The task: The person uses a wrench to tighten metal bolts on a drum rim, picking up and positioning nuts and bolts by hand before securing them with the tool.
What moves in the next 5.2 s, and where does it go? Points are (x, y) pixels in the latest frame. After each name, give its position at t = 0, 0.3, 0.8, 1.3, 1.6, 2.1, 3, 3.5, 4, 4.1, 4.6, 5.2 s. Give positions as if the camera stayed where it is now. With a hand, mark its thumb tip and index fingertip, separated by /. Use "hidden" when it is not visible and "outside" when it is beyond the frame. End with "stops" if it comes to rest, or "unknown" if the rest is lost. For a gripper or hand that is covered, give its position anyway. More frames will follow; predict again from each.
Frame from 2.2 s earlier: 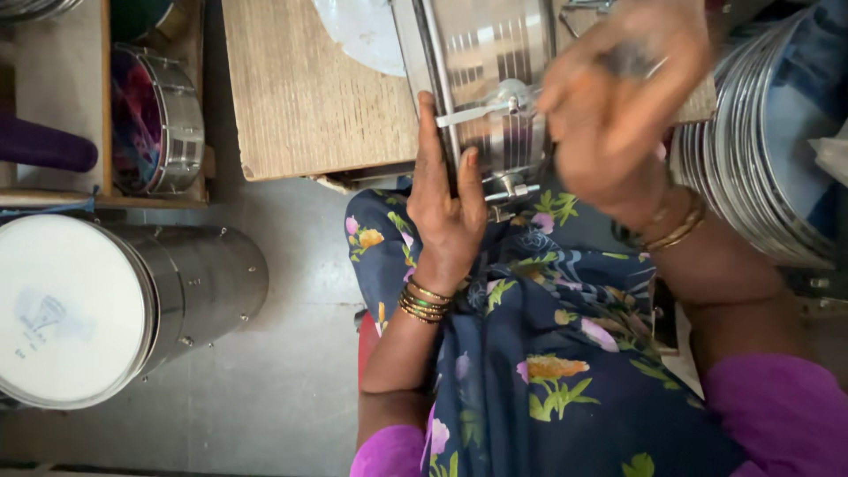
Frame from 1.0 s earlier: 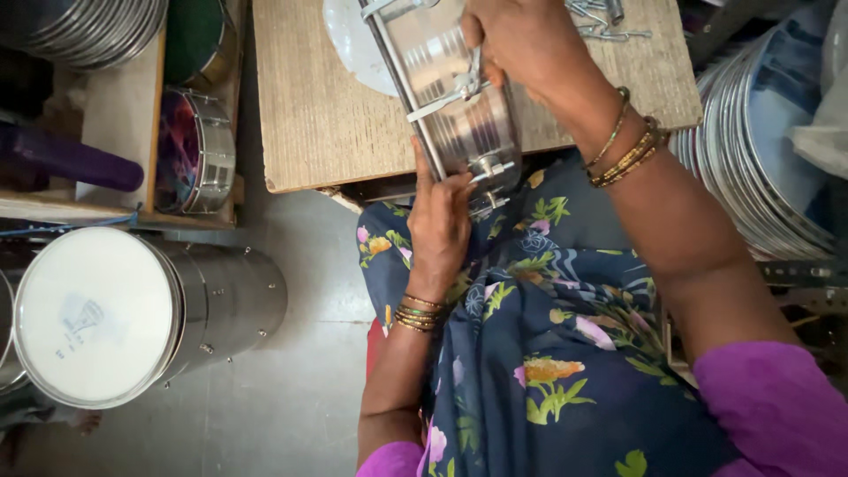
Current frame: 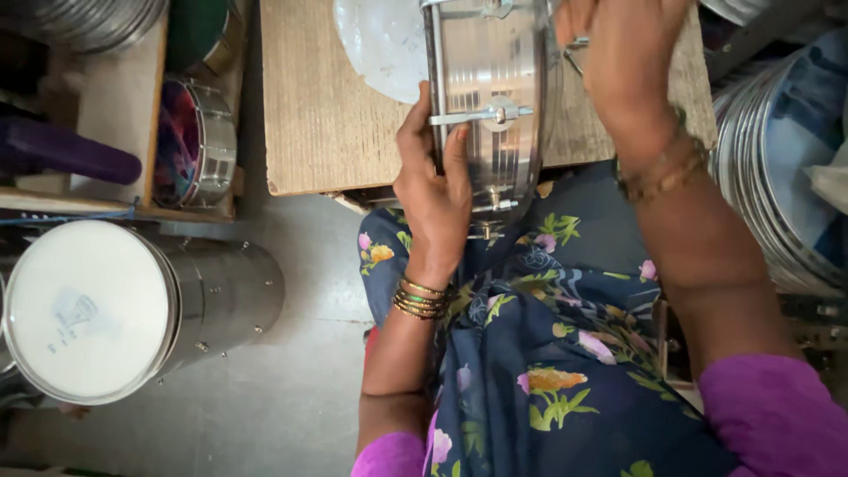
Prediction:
steel snare drum with white head: (488, 95) (474, 92) (466, 91) (470, 91) (474, 92) (474, 92) (472, 91) (483, 91) (483, 88) (484, 91) (486, 92) (480, 86)
steel open-ended wrench: (547, 55) (584, 99) (535, 60) (533, 127) (516, 59) (534, 68) (519, 61) (536, 69) (576, 110) (562, 67) (569, 128) (599, 59)
left hand: (459, 133)/(422, 98) (445, 132)/(397, 83) (448, 137)/(394, 89) (454, 144)/(404, 92) (461, 149)/(413, 98) (462, 149)/(416, 96) (457, 145)/(410, 92) (464, 156)/(419, 102) (460, 145)/(410, 94) (463, 148)/(415, 92) (467, 144)/(422, 89) (456, 135)/(409, 86)

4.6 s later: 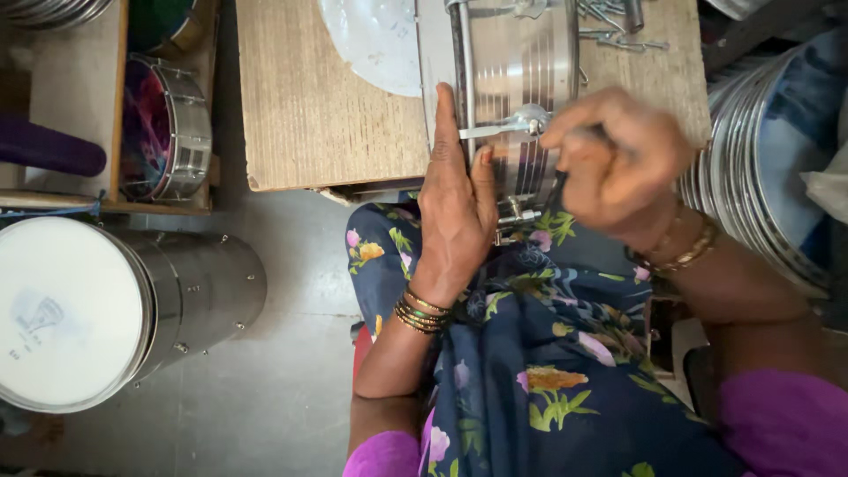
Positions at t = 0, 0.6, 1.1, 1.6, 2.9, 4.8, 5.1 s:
steel snare drum with white head: (501, 95) (495, 89) (499, 94) (499, 91) (502, 89) (481, 96) (471, 104)
steel open-ended wrench: (591, 134) (623, 64) (548, 56) (583, 56) (539, 43) (604, 7) (622, 63)
left hand: (480, 148)/(436, 91) (469, 138)/(423, 88) (479, 138)/(435, 82) (482, 135)/(439, 81) (502, 180)/(453, 125) (449, 167)/(411, 123) (451, 158)/(392, 107)
right hand: (599, 112)/(648, 70) (607, 43)/outside outside/(543, 20) (583, 31)/(590, 25) outside/(537, 36) outside (605, 60)/outside

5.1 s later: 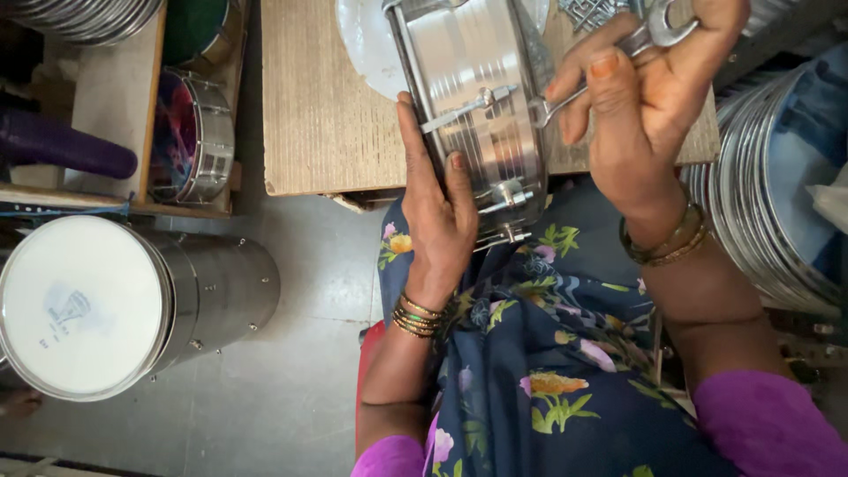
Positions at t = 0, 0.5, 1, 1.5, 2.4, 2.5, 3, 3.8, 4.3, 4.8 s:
steel snare drum with white head: (469, 106) (462, 107) (479, 113) (477, 113) (494, 108) (494, 111) (494, 108) (484, 109) stops
steel open-ended wrench: (612, 66) (539, 72) (539, 110) (564, 146) (595, 117) (571, 91) (599, 139) (554, 86) (563, 103) (562, 171)
left hand: (449, 158)/(393, 108) (452, 162)/(388, 113) (464, 198)/(422, 158) (455, 194)/(416, 153) (477, 198)/(440, 151) (475, 199)/(438, 156) (474, 197)/(437, 154) (470, 196)/(432, 154) (473, 197)/(436, 155) (475, 203)/(431, 157)
right hand: (597, 64)/outside (526, 74)/(557, 24) (541, 95)/(559, 27) (557, 137)/(580, 112) (589, 110)/(649, 31) (584, 71)/outside (584, 141)/(618, 91) (558, 61)/outside (551, 107)/(594, 21) (541, 163)/(553, 134)

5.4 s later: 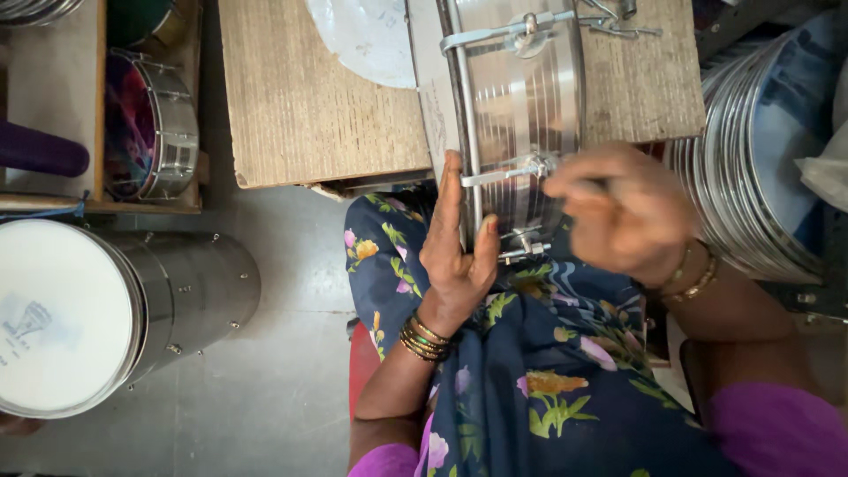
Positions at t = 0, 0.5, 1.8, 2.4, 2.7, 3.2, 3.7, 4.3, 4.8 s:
steel snare drum with white head: (501, 111) (498, 111) (497, 112) (494, 109) (505, 108) (514, 123) (517, 152) (500, 132) (518, 123)
steel open-ended wrench: (596, 183) (678, 150) (660, 119) (635, 92) (607, 178) (639, 135) (631, 174) (652, 169) (629, 204)
left hand: (485, 211)/(447, 166) (476, 216)/(438, 171) (478, 214)/(437, 169) (482, 209)/(436, 163) (485, 205)/(438, 158) (499, 211)/(457, 162) (532, 235)/(497, 184) (487, 217)/(448, 160) (493, 218)/(458, 158)
right hand: (583, 190)/(622, 177) (635, 140)/(707, 78) (641, 116)/(722, 36) (627, 95)/(691, 13) (589, 189)/(631, 172) (646, 115)/(627, 132) (621, 125)/(606, 132) (662, 165)/(651, 150) (605, 209)/(599, 206)

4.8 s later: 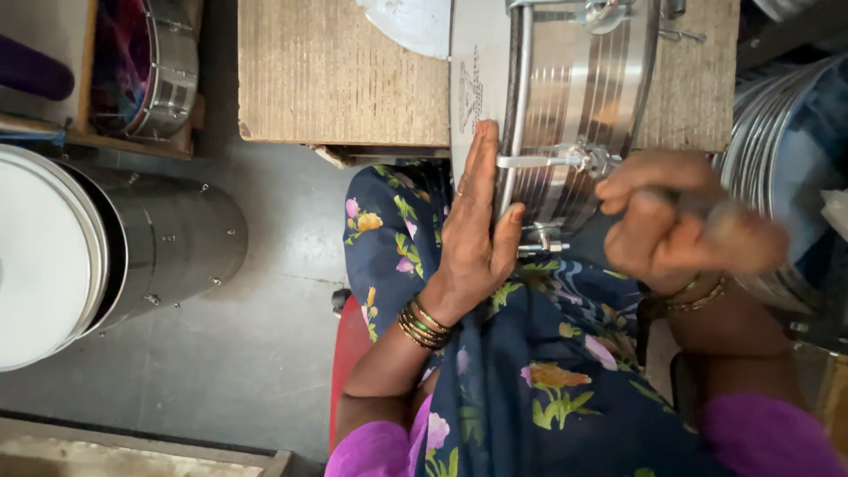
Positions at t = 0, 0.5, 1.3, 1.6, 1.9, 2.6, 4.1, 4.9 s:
steel snare drum with white head: (551, 101) (535, 89) (541, 90) (538, 85) (539, 82) (513, 72) (526, 66) (536, 69)
steel open-ended wrench: (665, 196) (721, 123) (630, 67) (694, 127) (665, 124) (586, 22) (728, 79) (618, 52)
left hand: (514, 202)/(483, 135) (496, 179)/(462, 115) (512, 180)/(477, 115) (499, 167)/(463, 112) (502, 171)/(465, 107) (513, 205)/(502, 168) (485, 114)/(446, 48) (498, 173)/(468, 112)
right hand: (636, 200)/(633, 195) (700, 123)/(810, 60) (650, 44)/outside (680, 119)/(790, 90) (635, 128)/(724, 86) outside/(589, 18) (724, 70)/outside (622, 5)/outside

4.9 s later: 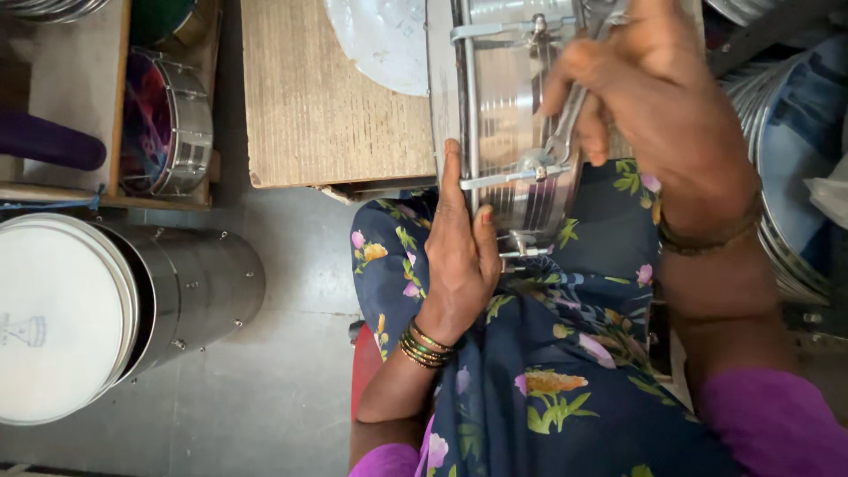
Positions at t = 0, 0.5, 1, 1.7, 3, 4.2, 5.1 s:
steel snare drum with white head: (506, 109) (501, 111) (504, 115) (502, 119) (507, 129) (496, 124) (498, 117)
steel open-ended wrench: (578, 90) (597, 122) (594, 198) (594, 139) (617, 179) (665, 148) (605, 189)
right hand: (575, 51)/outside (591, 116)/(624, 51) (575, 197)/(602, 174) (578, 138)/(617, 72) (602, 161)/(649, 140) (637, 126)/(737, 79) (601, 196)/(676, 163)

